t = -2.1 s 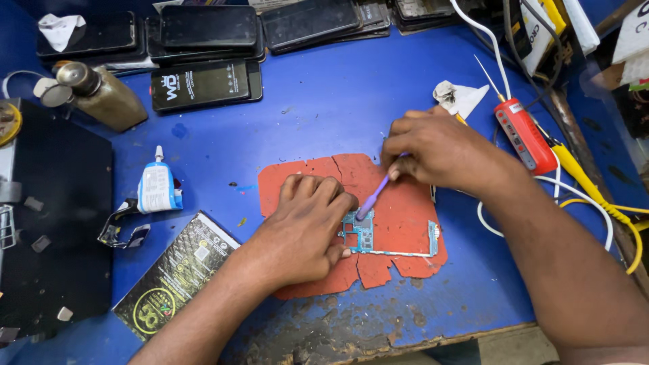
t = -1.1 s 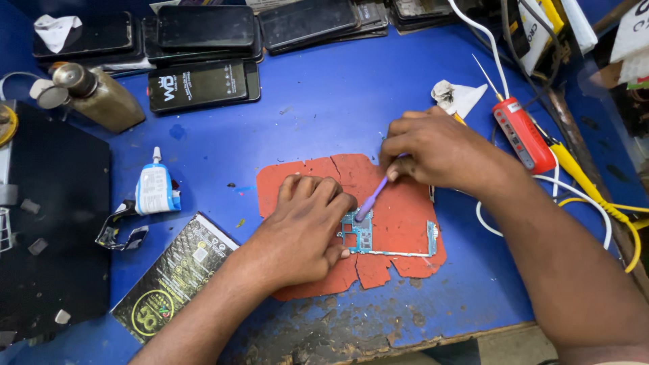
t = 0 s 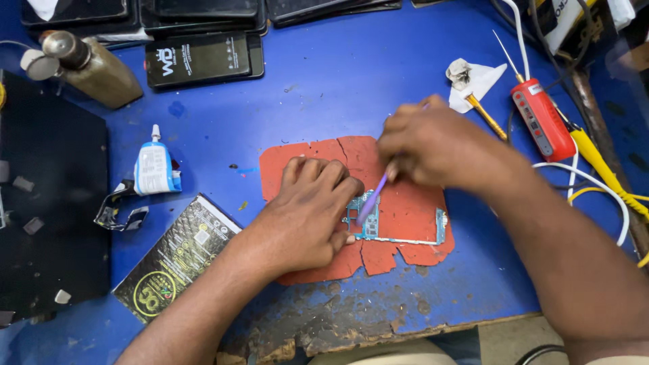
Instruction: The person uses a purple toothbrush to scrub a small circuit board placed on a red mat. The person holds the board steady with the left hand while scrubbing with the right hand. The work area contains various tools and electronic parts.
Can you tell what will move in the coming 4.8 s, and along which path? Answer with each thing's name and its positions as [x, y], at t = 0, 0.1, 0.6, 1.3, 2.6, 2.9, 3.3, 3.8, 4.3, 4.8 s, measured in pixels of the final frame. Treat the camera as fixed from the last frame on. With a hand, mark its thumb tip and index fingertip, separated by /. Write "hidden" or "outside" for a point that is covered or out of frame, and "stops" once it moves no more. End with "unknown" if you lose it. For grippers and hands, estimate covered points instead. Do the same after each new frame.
purple toothbrush: [376, 193] [371, 213] [387, 181] [389, 178] [383, 174] [383, 179] [386, 179] [376, 187] stops
left hand: [341, 236]/[355, 192] [342, 235]/[355, 190] [345, 236]/[353, 192] [344, 239]/[352, 191] [354, 245]/[347, 191] stops
right hand: [393, 177]/[390, 166] [392, 186]/[394, 179] [392, 172]/[395, 163] [392, 173]/[392, 163] [400, 165]/[401, 153] [399, 176]/[408, 157] [399, 181]/[412, 163] [389, 185]/[401, 169] [400, 183]/[410, 167] [394, 184]/[401, 166]

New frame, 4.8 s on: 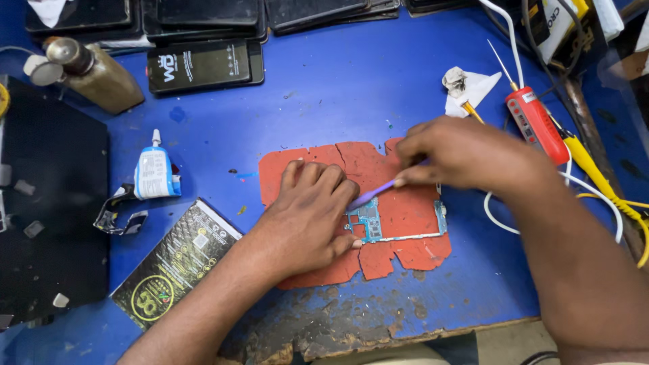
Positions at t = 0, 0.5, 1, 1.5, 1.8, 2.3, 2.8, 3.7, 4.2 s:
purple toothbrush: [380, 190] [378, 193] [393, 181] [372, 194] [367, 195] [383, 192] [380, 193] [387, 187] [381, 188]
right hand: [394, 188]/[401, 170] [395, 193]/[408, 176] [403, 182]/[415, 161] [396, 190]/[413, 171] [386, 192]/[402, 174] [400, 190]/[409, 170] [392, 190]/[399, 174] [398, 191]/[411, 173] [398, 186]/[405, 170]

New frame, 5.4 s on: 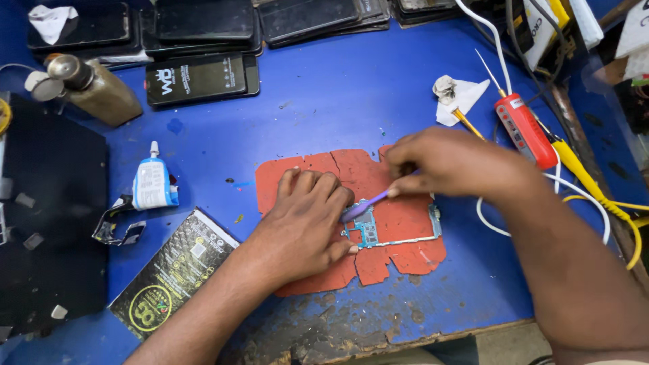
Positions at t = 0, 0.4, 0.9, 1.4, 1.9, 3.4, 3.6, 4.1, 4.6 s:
purple toothbrush: [374, 200] [387, 191] [375, 198] [373, 203] [385, 191] [369, 210] [376, 189] [366, 212] [365, 217]
right hand: [393, 199]/[405, 184] [397, 195]/[409, 179] [391, 194]/[401, 180] [393, 201]/[403, 184] [394, 193]/[409, 174] [378, 196]/[384, 180] [375, 182]/[381, 171] [379, 191]/[382, 178] [382, 197]/[383, 186]

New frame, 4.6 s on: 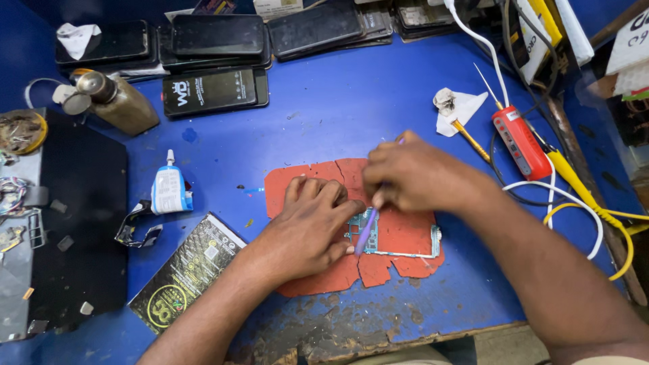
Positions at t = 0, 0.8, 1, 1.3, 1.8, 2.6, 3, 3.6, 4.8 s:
purple toothbrush: [369, 222] [374, 212] [374, 208] [384, 192] [374, 211] [372, 216] [372, 214] [377, 202] [369, 233]
right hand: [386, 203]/[387, 192] [381, 199]/[378, 187] [383, 189]/[380, 178] [387, 183]/[386, 173] [389, 189]/[388, 179] [390, 190]/[394, 180] [388, 193]/[390, 183] [387, 184]/[390, 173] [386, 204]/[388, 196]

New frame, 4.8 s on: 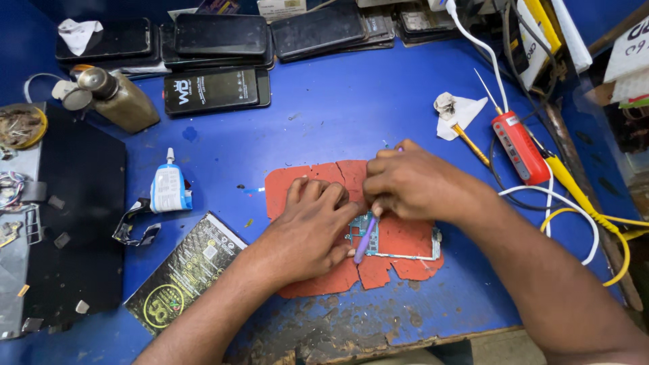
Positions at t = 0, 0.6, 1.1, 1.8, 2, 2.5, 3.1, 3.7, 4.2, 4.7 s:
purple toothbrush: [369, 231] [381, 198] [370, 220] [370, 219] [381, 197] [371, 217] [382, 195] [378, 208] [381, 200] [371, 220]
right hand: [386, 203]/[388, 194] [384, 188]/[384, 177] [383, 201]/[388, 189] [385, 195]/[388, 185] [388, 186]/[390, 176] [386, 192]/[391, 183] [388, 185]/[387, 175] [386, 195]/[385, 184] [386, 188]/[386, 178] [387, 194]/[391, 185]

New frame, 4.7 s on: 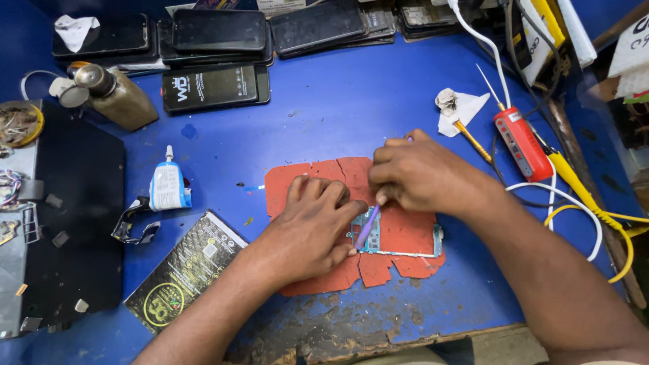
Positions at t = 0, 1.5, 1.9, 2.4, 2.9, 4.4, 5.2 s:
purple toothbrush: [371, 218] [375, 211] [377, 202] [383, 195] [372, 224] [380, 186] [377, 204]
small blue circuit board: [371, 236] [371, 234] [370, 233] [371, 233] [372, 234] [359, 228] [364, 228]
left hand: [349, 252]/[364, 207] [349, 253]/[364, 205] [350, 253]/[361, 206] [350, 252]/[363, 204] [352, 245]/[365, 201] [353, 256]/[339, 203] [356, 258]/[347, 201]
right hand: [387, 192]/[391, 184] [389, 191]/[394, 182] [387, 190]/[386, 179] [390, 183]/[388, 176] [389, 197]/[391, 188] [398, 182]/[396, 168] [393, 204]/[386, 190]

